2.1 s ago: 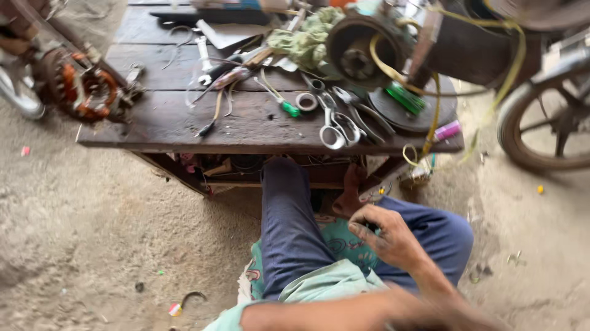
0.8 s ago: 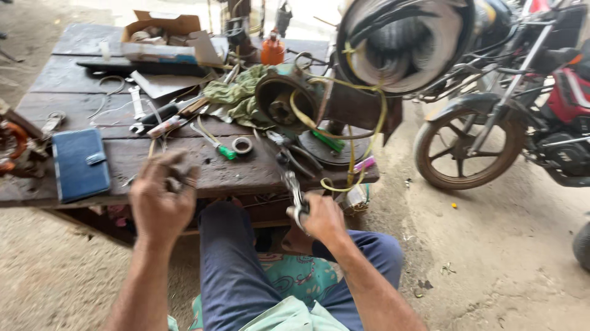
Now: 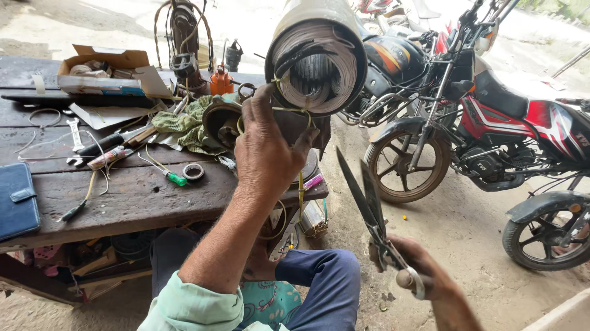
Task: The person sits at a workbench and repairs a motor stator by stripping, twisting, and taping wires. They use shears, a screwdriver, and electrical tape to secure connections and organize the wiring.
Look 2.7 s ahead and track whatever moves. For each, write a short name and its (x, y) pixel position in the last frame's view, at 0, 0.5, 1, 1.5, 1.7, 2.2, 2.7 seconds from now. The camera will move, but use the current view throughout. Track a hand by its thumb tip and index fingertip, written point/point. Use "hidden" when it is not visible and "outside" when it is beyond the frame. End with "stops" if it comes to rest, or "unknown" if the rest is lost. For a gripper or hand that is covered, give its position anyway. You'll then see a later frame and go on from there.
large metal shears: (381, 239) (382, 196) (391, 160) (393, 155) (388, 158) (361, 201) (264, 203)
thin yellow binding strip: (308, 121) (297, 118) (299, 124) (302, 125) (303, 126) (274, 160) (165, 165)
left hand: (315, 131)/(268, 81) (293, 127)/(274, 95) (301, 136)/(295, 126) (303, 138)/(303, 124) (301, 139)/(303, 124) (270, 170)/(275, 160) (182, 166)/(155, 147)
right hand: (403, 279)/(376, 259) (401, 230)/(397, 224) (412, 192)/(412, 184) (419, 185)/(424, 187) (410, 195)/(414, 189) (382, 243)/(389, 232) (267, 229)/(289, 221)

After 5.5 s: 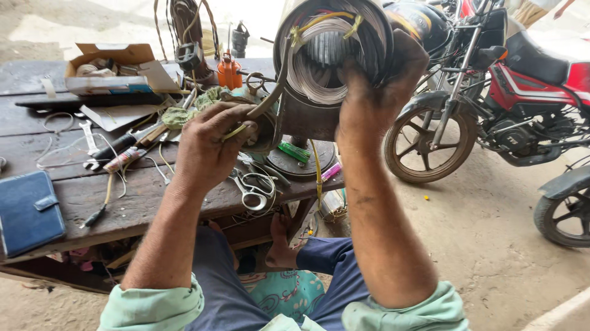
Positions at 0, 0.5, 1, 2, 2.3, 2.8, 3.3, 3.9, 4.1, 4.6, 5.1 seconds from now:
green-handled screwdriver: (166, 179) (166, 179) (166, 179) (166, 179) (167, 183) (169, 188) (170, 191) (185, 174) (213, 147) (226, 147) (266, 139)
cylindrical motor stator with white windings: (334, 51) (328, 52) (328, 55) (332, 50) (331, 45) (335, 64) stops
thin yellow binding strip: (236, 131) (248, 123) (246, 110) (251, 86) (248, 84) (222, 233) (200, 248) (202, 222) (223, 209) (274, 222) (268, 216)
left hand: (253, 126)/(251, 110) (249, 99)/(245, 102) (268, 101)/(274, 95) (286, 104)/(277, 104) (284, 100)/(278, 101) (117, 188)/(177, 193) (184, 192)/(163, 186) (175, 169)/(179, 148) (202, 145)/(211, 120) (212, 146)/(219, 125) (276, 129)/(258, 112)
right hand: (346, 53)/(392, 31) (332, 41)/(337, 14) (342, 31)/(372, 4) (341, 35)/(369, 6) (340, 32)/outside (267, 228)/(265, 207) (215, 256)/(210, 239) (262, 224)/(262, 211) (291, 195)/(294, 187) (306, 194)/(313, 184) (288, 192)/(295, 180)

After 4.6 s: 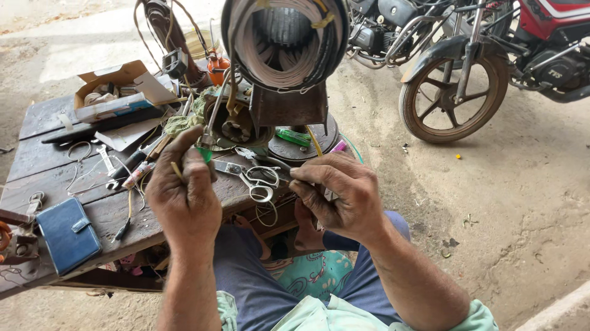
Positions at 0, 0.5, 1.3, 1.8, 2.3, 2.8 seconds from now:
green-handled screwdriver: (204, 153) (228, 140) (241, 140) (306, 136) (316, 126) (296, 136)
thin yellow binding strip: (265, 216) (252, 213) (246, 144) (307, 219) (305, 196) (294, 189)
left hand: (193, 153)/(197, 131) (241, 126)/(222, 112) (252, 126)/(240, 108) (293, 109)/(294, 114) (302, 98)/(314, 104) (285, 109)/(300, 108)
right hand: (292, 184)/(297, 173) (271, 186)/(274, 173) (255, 224)/(247, 207) (309, 190)/(312, 182) (321, 185)/(324, 175) (303, 190)/(301, 181)

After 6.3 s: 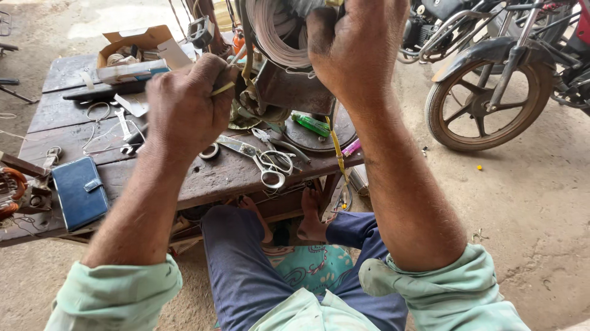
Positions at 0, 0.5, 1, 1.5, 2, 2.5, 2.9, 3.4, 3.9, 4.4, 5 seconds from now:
green-handled screwdriver: (232, 63) (219, 66) (206, 70) (249, 96) (231, 98) stops
cylindrical motor stator with white windings: hidden hidden (310, 26) outside (323, 19) stops
thin yellow binding strip: (223, 89) (205, 67) (199, 30) (238, 66) (216, 257) (243, 223) (276, 212) (280, 235) (298, 259) (296, 248) (294, 258)
left hand: (235, 67)/(221, 85) (234, 61)/(226, 87) (229, 20)/(235, 58) (241, 52)/(274, 74) (71, 218)/(141, 222) (79, 237)/(145, 227) (166, 230)/(152, 222) (287, 263)/(284, 243) (291, 271)/(290, 261) (287, 273)/(286, 252) (284, 265)/(282, 258)

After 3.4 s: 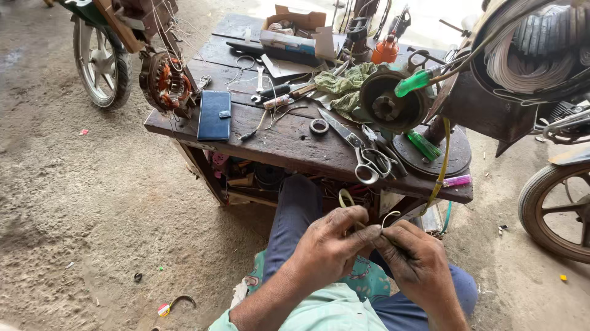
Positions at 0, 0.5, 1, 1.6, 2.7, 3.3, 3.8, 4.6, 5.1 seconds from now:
green-handled screwdriver: (414, 84) (414, 84) (414, 84) (414, 84) (414, 84) (414, 84) (407, 88) (414, 85) (415, 59)
thin yellow binding strip: (369, 221) (376, 248) (382, 237) (381, 244) (360, 230) (518, 119) (528, 59) (480, 158) (456, 157)
left hand: (365, 246)/(377, 227) (366, 255)/(371, 246) (369, 253)/(375, 235) (369, 245)/(372, 238) (343, 218)/(344, 217) (400, 116)/(384, 62) (429, 129)/(428, 98) (433, 102)/(421, 60) (427, 32)/(436, 55)
right hand: (375, 241)/(378, 235) (370, 263)/(372, 255) (372, 251)/(382, 247) (368, 253)/(387, 249) (368, 242)/(373, 232) (521, 137)/(525, 137) (526, 70)/(539, 63) (541, 60)/(529, 70) (491, 50)/(490, 61)

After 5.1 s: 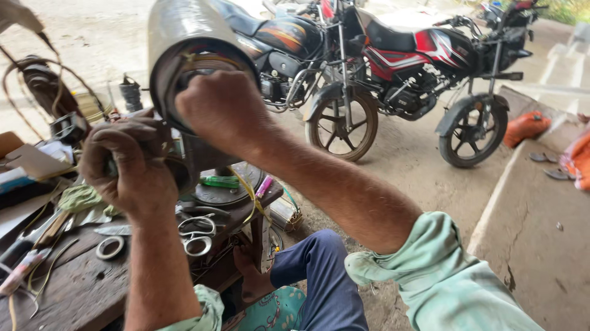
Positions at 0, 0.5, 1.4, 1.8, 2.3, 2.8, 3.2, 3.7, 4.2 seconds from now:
green-handled screwdriver: (112, 165) (190, 141) outside (4, 313) (46, 299) (77, 289) (77, 289) hidden hidden
thin yellow binding strip: (242, 184) (249, 186) (241, 187) (247, 171) (220, 159) (224, 155) (187, 144) (177, 142) (191, 130)
left hand: (112, 128)/(144, 136) (201, 100)/(196, 135) (15, 273)/(14, 273) (108, 251)/(94, 254) (137, 196)/(118, 195) (168, 153)/(155, 146) (140, 152)/(137, 148) (152, 144)/(150, 120) (134, 197)/(147, 205)
right hand: (191, 102)/(198, 109) (179, 119)/(195, 118) (208, 107)/(202, 104) (222, 127)/(215, 118) (239, 139)/(218, 129) (238, 165)/(217, 146) (217, 155)/(223, 148) (194, 154)/(201, 134) (223, 160)/(246, 148)

